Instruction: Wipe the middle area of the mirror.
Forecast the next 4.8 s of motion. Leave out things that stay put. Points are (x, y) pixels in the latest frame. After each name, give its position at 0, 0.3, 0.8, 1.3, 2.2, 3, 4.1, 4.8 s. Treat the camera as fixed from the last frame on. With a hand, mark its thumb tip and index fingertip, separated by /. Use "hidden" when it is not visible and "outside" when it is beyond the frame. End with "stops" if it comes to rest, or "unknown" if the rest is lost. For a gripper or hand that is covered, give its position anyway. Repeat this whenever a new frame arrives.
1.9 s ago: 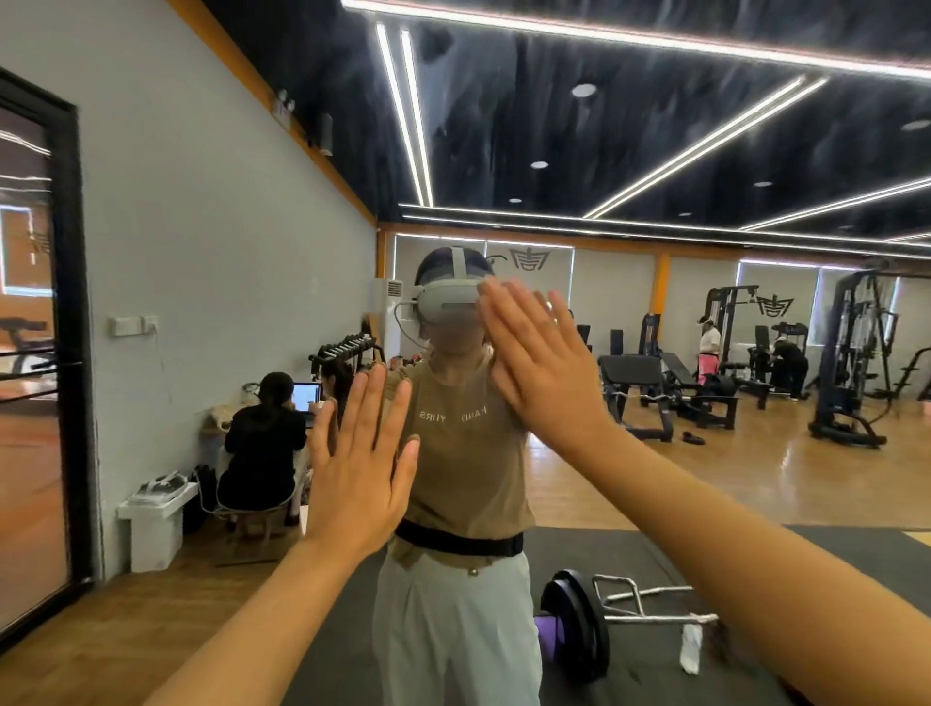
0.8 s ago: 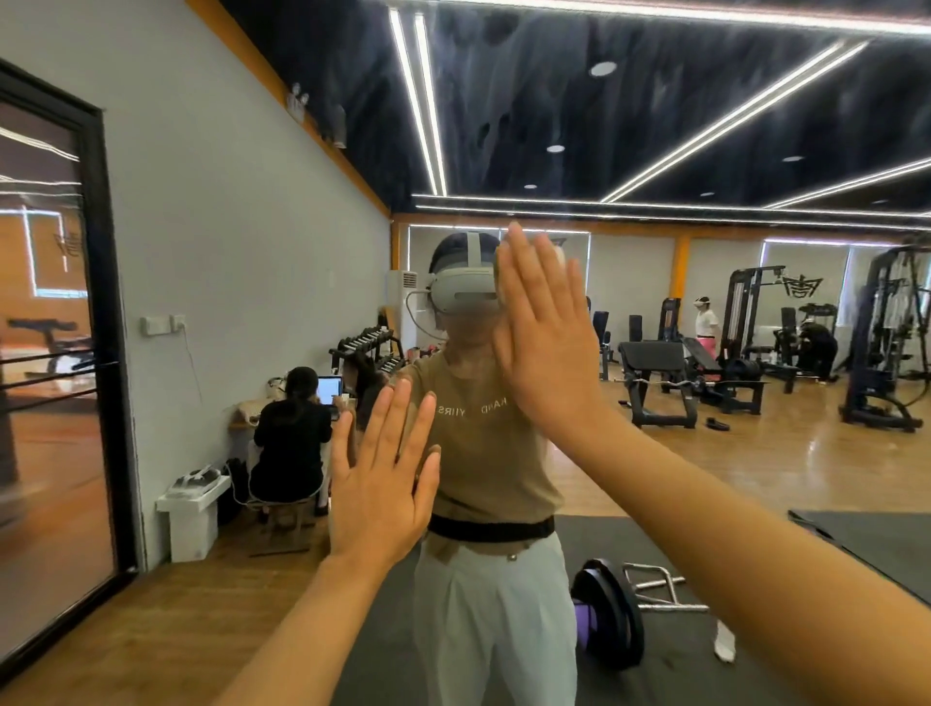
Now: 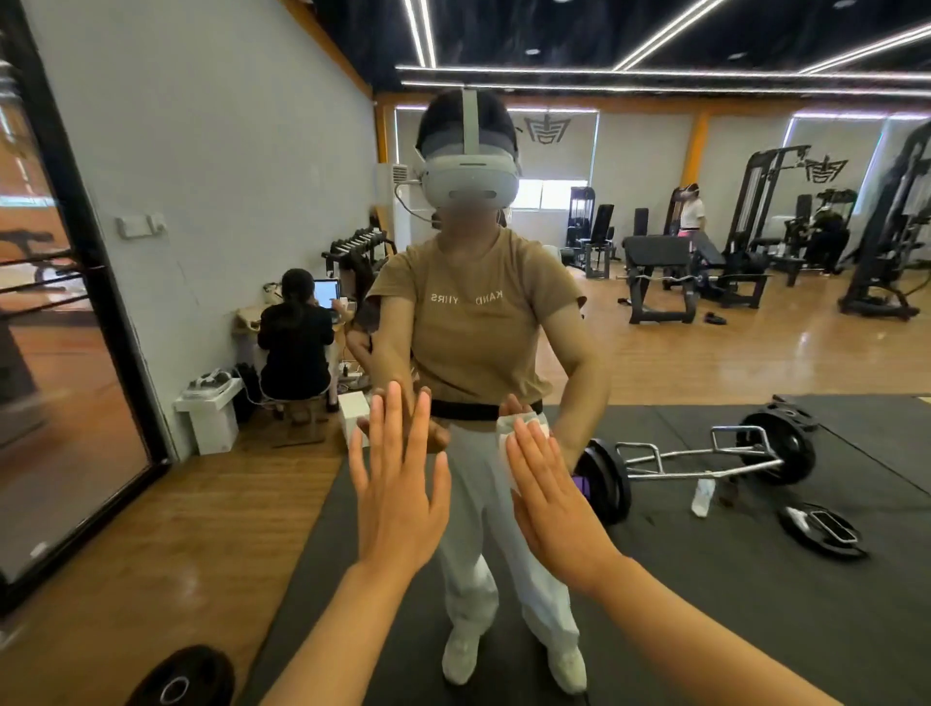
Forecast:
white paper tissue: (527, 441) (530, 432) (576, 370) (587, 441) (655, 419) (732, 396) (798, 375) (829, 432)
left hand: (440, 450)/(418, 389) (443, 447)/(418, 390) (473, 439)/(429, 388) (541, 436)/(499, 383) (616, 417)/(574, 365) (658, 403)/(616, 353) (695, 393)/(625, 353) (679, 397)/(624, 352)
right hand: (519, 485)/(510, 424) (520, 460)/(519, 410) (549, 390)/(581, 337) (591, 462)/(587, 413) (646, 445)/(645, 413) (703, 412)/(722, 379) (762, 390)/(781, 351) (806, 449)/(805, 415)

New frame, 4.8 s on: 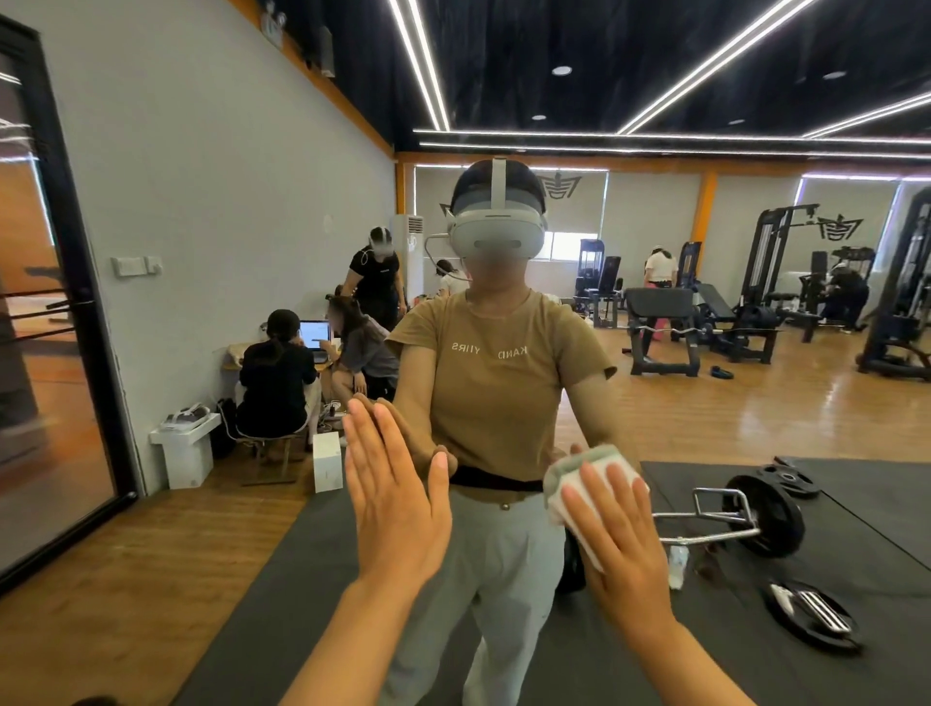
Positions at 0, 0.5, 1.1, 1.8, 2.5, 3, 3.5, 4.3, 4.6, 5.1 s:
white paper tissue: (592, 498) (586, 312) (563, 535) (540, 517) (518, 412) (470, 550) (440, 308) (372, 422) (342, 372) (344, 537)
left hand: (435, 451)/(368, 402) (435, 452)/(368, 404) (434, 468)/(373, 407) (429, 467)/(375, 412) (430, 474)/(380, 412) (384, 523)/(357, 459) (317, 528)/(293, 469) (318, 527)/(295, 477) (315, 532)/(295, 477) (282, 528)/(252, 469)
right hand: (576, 516)/(563, 477) (580, 321)/(585, 274) (526, 551)/(555, 497) (519, 520)/(533, 478) (511, 419)/(529, 365) (460, 561)/(453, 523) (453, 329)/(444, 267) (371, 433)/(355, 380) (332, 386)/(325, 332) (333, 559)/(295, 529)

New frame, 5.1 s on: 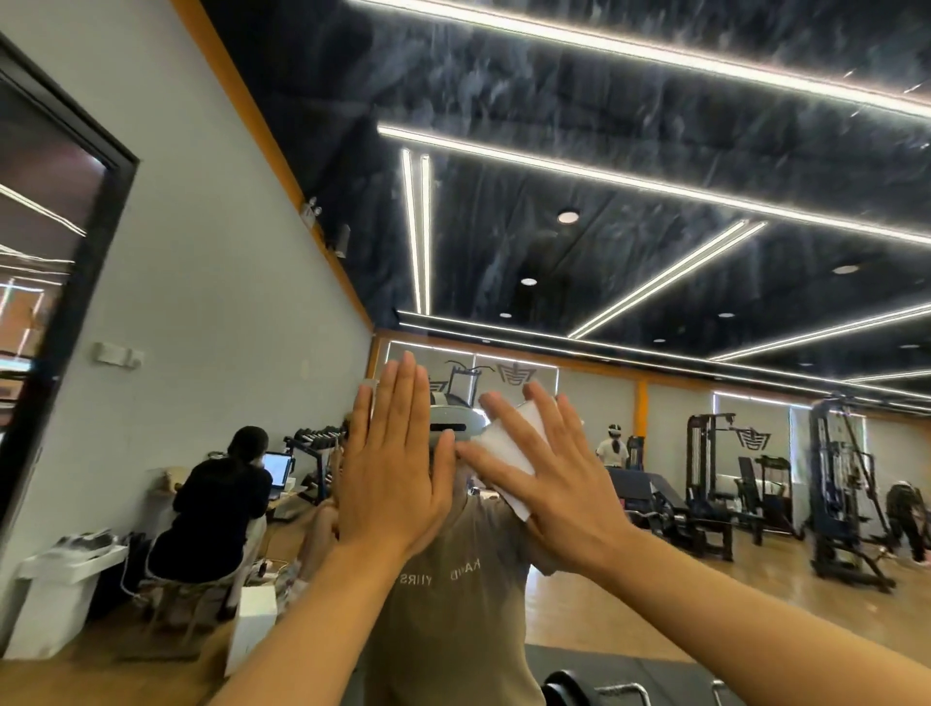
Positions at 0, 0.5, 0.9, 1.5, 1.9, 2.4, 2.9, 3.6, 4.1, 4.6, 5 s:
white paper tissue: (514, 447) (502, 284) (499, 407) (511, 303) (502, 522) (508, 366) (552, 626) (678, 622) (728, 411) (786, 646) (777, 538)
left hand: (447, 426)/(416, 367) (450, 425)/(420, 365) (444, 422)/(419, 366) (441, 422)/(418, 365) (429, 431)/(416, 368) (427, 544)/(405, 470) (428, 552)/(404, 484) (572, 579)/(551, 499) (621, 588)/(599, 515) (679, 590)/(658, 515) (675, 590)/(654, 518)
right hand: (487, 489)/(460, 431) (447, 294)/(463, 263) (470, 449)/(450, 410) (494, 325)/(479, 290) (482, 558)/(449, 513) (496, 392)/(482, 336) (569, 641)/(512, 601) (660, 655)/(643, 596) (720, 428)/(710, 381) (767, 675)/(749, 612) (743, 545)/(740, 490)

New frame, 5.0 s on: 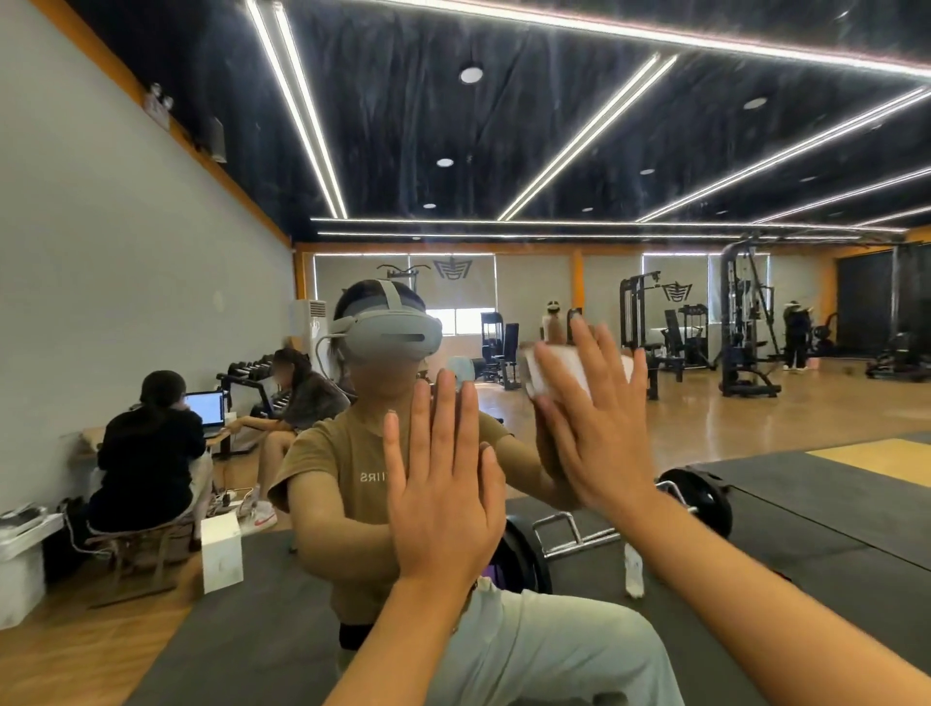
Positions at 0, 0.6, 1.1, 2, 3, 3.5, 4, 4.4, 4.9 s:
white paper tissue: (573, 374) (560, 398) (539, 388) (557, 594) (546, 671) (509, 473) (429, 597) (404, 569) (388, 529)
left hand: (482, 444)/(457, 380) (484, 447)/(458, 380) (484, 451)/(460, 385) (500, 483)/(471, 417) (418, 680)/(382, 609) outside/(371, 652) outside/(289, 671) outside/(245, 668) outside/(241, 674)
right hand: (544, 388)/(540, 333) (544, 409)/(538, 350) (525, 391)/(523, 337) (553, 608)/(520, 561) (544, 700)/(505, 668) (505, 492)/(515, 433) (465, 580)/(412, 565) (412, 589)/(400, 533) (421, 540)/(388, 500)

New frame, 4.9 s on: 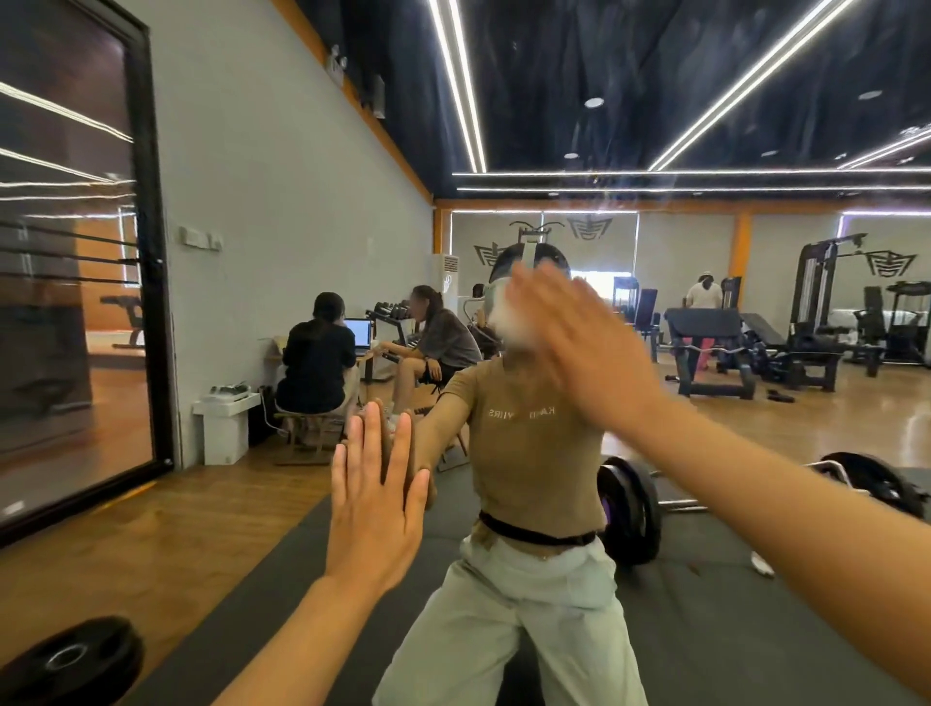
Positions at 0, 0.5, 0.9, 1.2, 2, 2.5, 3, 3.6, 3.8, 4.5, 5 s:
white paper tissue: (516, 311) (456, 458) (452, 323) (474, 318) (539, 305) (524, 544) (633, 315) (590, 630) (595, 510) (572, 695) outside
left hand: (417, 469)/(393, 411) (372, 477)/(341, 426) (360, 497)/(330, 437) (356, 502)/(331, 438) (363, 505)/(327, 439) (418, 531)/(387, 464) (458, 562)/(441, 492) (455, 566)/(441, 494) (457, 566)/(439, 494) (457, 586)/(440, 515) (404, 651)/(383, 580)
right hand: (543, 338)/(521, 271) (470, 478)/(428, 428) (499, 349)/(448, 291) (446, 307)/(424, 253) (563, 322)/(541, 265) (534, 580)/(492, 543) (633, 327)/(647, 265) (603, 664)/(544, 637) (622, 544)/(577, 503) outside/(525, 705) (567, 555)/(530, 525)

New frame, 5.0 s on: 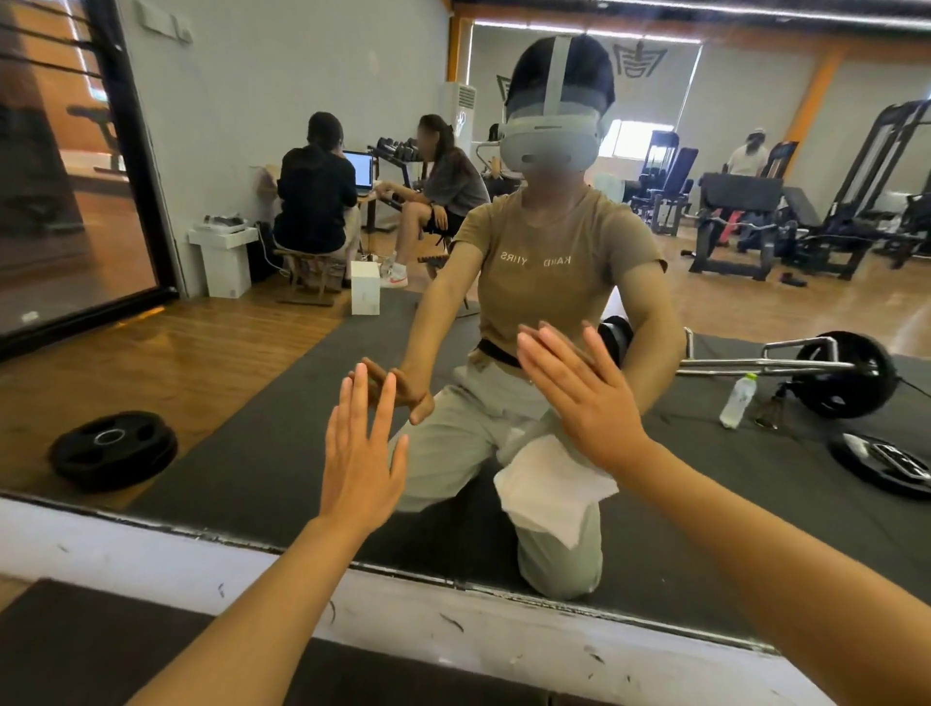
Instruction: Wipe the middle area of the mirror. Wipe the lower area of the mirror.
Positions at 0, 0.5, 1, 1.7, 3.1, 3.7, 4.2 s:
white paper tissue: (553, 488) outside outside outside (506, 537) (503, 436) (503, 440)
left hand: (401, 436)/(383, 374) (426, 499)/(426, 436) (420, 603)/(424, 542) (423, 636)/(422, 582) (422, 510)/(419, 467) (397, 434)/(389, 387) (393, 436)/(389, 387)
right hand: (565, 363)/(532, 332) (516, 537)/(484, 499) (514, 657)/(494, 609) outside/(481, 684) (521, 514)/(518, 500) (496, 449)/(505, 400) (528, 430)/(501, 408)

